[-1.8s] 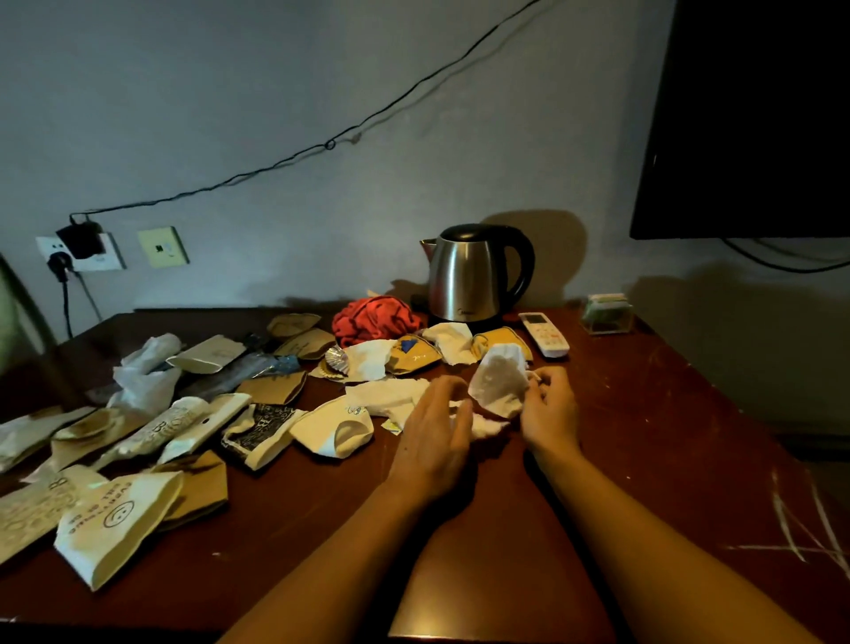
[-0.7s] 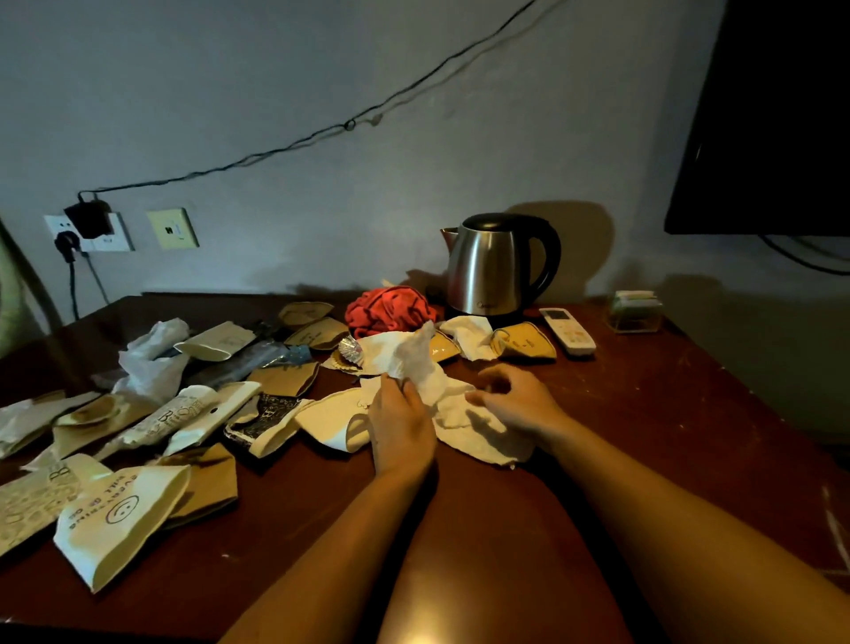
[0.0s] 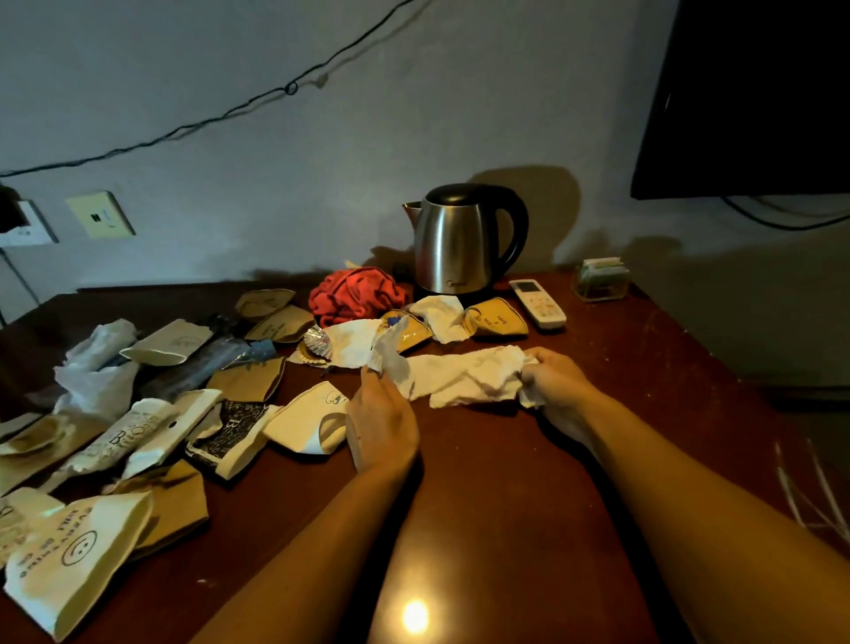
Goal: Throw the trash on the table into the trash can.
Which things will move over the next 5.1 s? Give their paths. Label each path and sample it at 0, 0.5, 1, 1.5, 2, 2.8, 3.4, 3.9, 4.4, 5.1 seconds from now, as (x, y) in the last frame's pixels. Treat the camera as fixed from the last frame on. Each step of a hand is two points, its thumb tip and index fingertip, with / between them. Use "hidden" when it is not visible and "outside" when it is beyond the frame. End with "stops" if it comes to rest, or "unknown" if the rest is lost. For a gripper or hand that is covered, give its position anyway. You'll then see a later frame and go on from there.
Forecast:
small white tissue: (389, 353) (389, 340) (469, 320) (634, 338) outside outside outside outside outside outside
large crumpled white tissue: (481, 377) (525, 402) (636, 392) outside outside outside outside outside outside hidden
left hand: (377, 373)/(384, 381) (384, 373)/(380, 376) (489, 353)/(486, 346) (676, 385)/(693, 370) outside outside outside outside outside outside
right hand: (524, 385)/(507, 368) (543, 382)/(548, 364) (667, 354)/(668, 335) outside outside outside outside outside outside outside

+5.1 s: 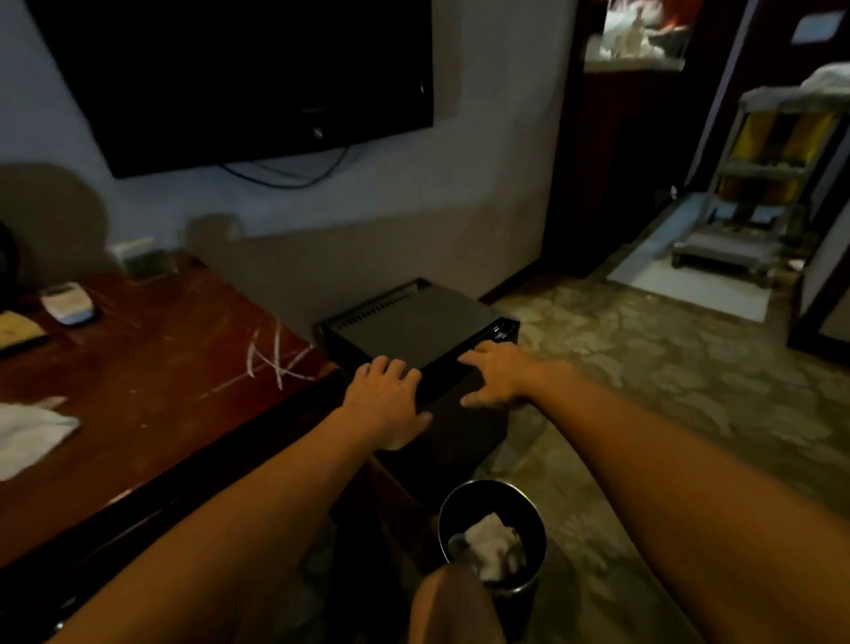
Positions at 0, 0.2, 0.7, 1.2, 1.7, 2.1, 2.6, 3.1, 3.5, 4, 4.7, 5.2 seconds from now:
long white tissue: (27, 436) (27, 436) (27, 436) (27, 436) (18, 415) outside outside outside outside outside outside outside
left hand: (433, 409)/(417, 368) (401, 383)/(378, 334) (243, 390)/(213, 337) (55, 439)/(33, 406) outside outside outside outside outside outside outside outside
right hand: (461, 400)/(457, 352) (419, 380)/(413, 324) (271, 389)/(270, 326) (82, 433)/(94, 394) (28, 430)/(21, 429) outside outside outside outside outside outside outside

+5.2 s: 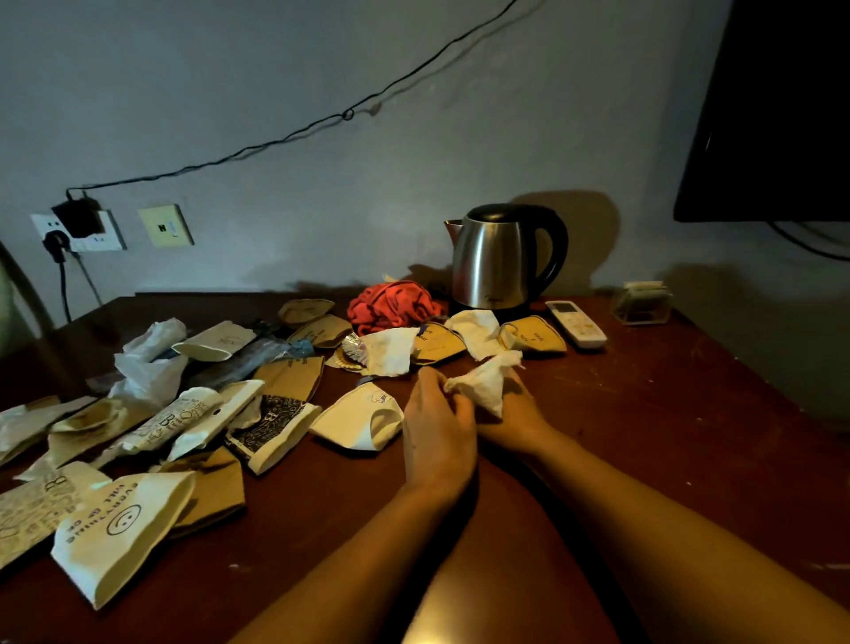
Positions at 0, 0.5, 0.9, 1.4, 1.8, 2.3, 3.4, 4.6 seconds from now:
long white tissue: (483, 380) (467, 383) (489, 429) (475, 417) stops
small yellow-white packet: (473, 376) (513, 366) (503, 371) (479, 382) (437, 371) (428, 375) (436, 361) (453, 362)
clear plastic wrapper strip: hidden hidden hidden hidden hidden hidden (465, 356) (491, 323)
left hand: (459, 384)/(455, 385) (426, 389)/(410, 381) (457, 393)/(471, 408) (462, 386)/(468, 390) (436, 376)/(437, 380) (423, 381)/(425, 387) (436, 362)/(442, 369) (448, 363)/(451, 368)
right hand: (445, 417)/(458, 380) (511, 372)/(515, 357) (504, 373)/(503, 360) (486, 385)/(491, 377) (488, 376)/(483, 371) (447, 384)/(449, 368) (454, 352)/(454, 350) (502, 352)/(501, 341)

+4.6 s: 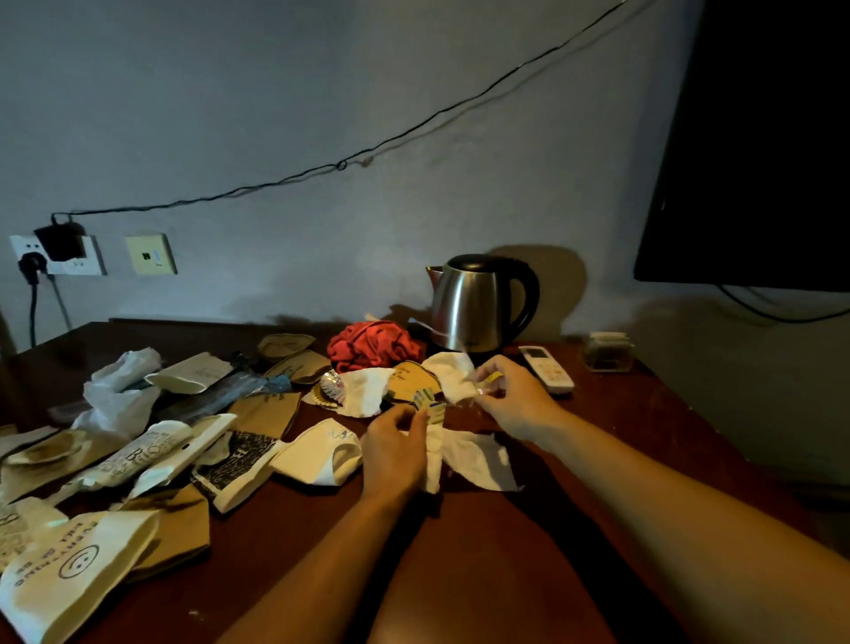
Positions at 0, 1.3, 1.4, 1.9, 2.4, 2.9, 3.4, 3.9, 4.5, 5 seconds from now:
long white tissue: (467, 458) (749, 523) outside outside outside outside outside outside stops
small yellow-white packet: (428, 404) outside outside outside outside outside hidden hidden hidden hidden
clear plastic wrapper strip: (465, 367) outside outside outside outside outside hidden hidden hidden hidden
left hand: (423, 404)/(426, 409) (729, 481)/(723, 467) (798, 497)/(807, 497) outside outside outside outside outside outside (802, 592)/(722, 478)
right hand: (475, 395)/(474, 384) outside outside outside outside outside outside outside outside outside/(828, 514)

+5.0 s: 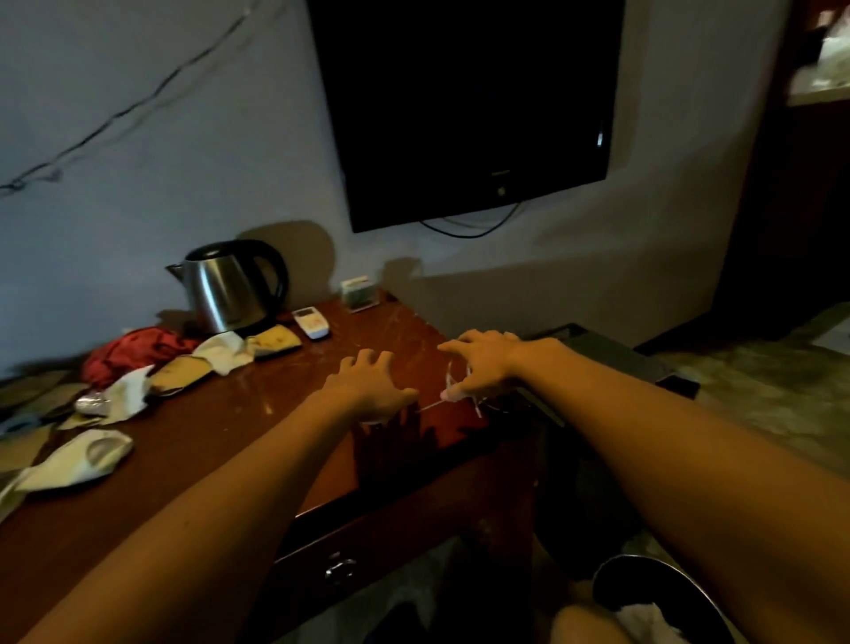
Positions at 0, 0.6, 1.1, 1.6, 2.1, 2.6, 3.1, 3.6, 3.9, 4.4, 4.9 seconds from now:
flattened brown paper cup: (274, 341) (274, 341) (274, 341) (272, 340) (254, 345) (185, 381) (81, 413) (38, 433) (56, 433) (142, 409) (247, 398)
crushed white paper cup: (80, 459) (80, 459) (80, 459) (80, 459) (80, 459) (80, 459) (97, 441) (114, 423) (152, 428) (230, 390) (330, 367)
left hand: (418, 387)/(387, 345) (286, 386)/(259, 352) (234, 387)/(223, 372) (230, 386)/(218, 370) (199, 365)/(213, 375) (200, 394)/(179, 381) (102, 422)/(70, 425) (77, 417)/(97, 448) (54, 430)/(79, 448) (150, 419)/(109, 381) (252, 387)/(245, 367)
right hand: (440, 395)/(437, 342) (316, 382)/(310, 339) (269, 362)/(261, 338) (267, 352)/(261, 331) (236, 374)/(226, 346) (216, 407)/(202, 386) (124, 425)/(135, 408) (99, 428)/(127, 413) (143, 420)/(147, 412) (229, 386)/(227, 353) (339, 347)/(324, 343)

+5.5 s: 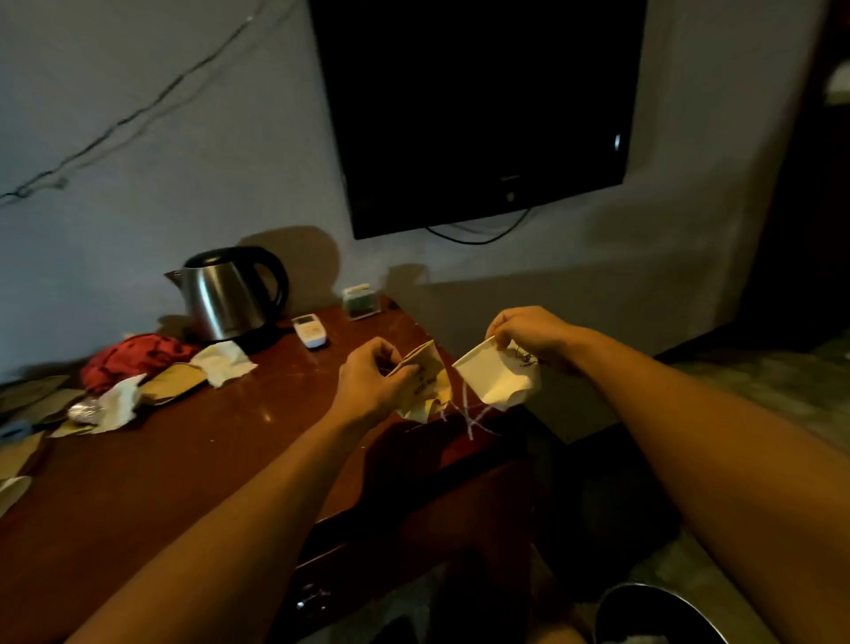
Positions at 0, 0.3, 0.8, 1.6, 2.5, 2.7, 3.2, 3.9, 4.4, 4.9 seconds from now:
flattened brown paper cup: (422, 382) (550, 392) (674, 449) (685, 583) outside outside hidden hidden hidden hidden
crushed white paper cup: (499, 373) (601, 398) (694, 508) outside outside outside hidden hidden hidden hidden
left hand: (418, 366)/(407, 362) (516, 371)/(512, 369) (625, 426)/(623, 419) (650, 562)/(643, 542) (624, 468)/(605, 432) (584, 429)/(557, 394) (421, 408)/(398, 362) (157, 458)/(130, 421) outside outside
right hand: (507, 346)/(493, 342) (599, 367)/(586, 368) (708, 495)/(708, 487) (678, 571)/(669, 554) (656, 463)/(647, 429) (609, 434)/(603, 388) (446, 415)/(444, 358) (181, 473)/(189, 402) outside outside

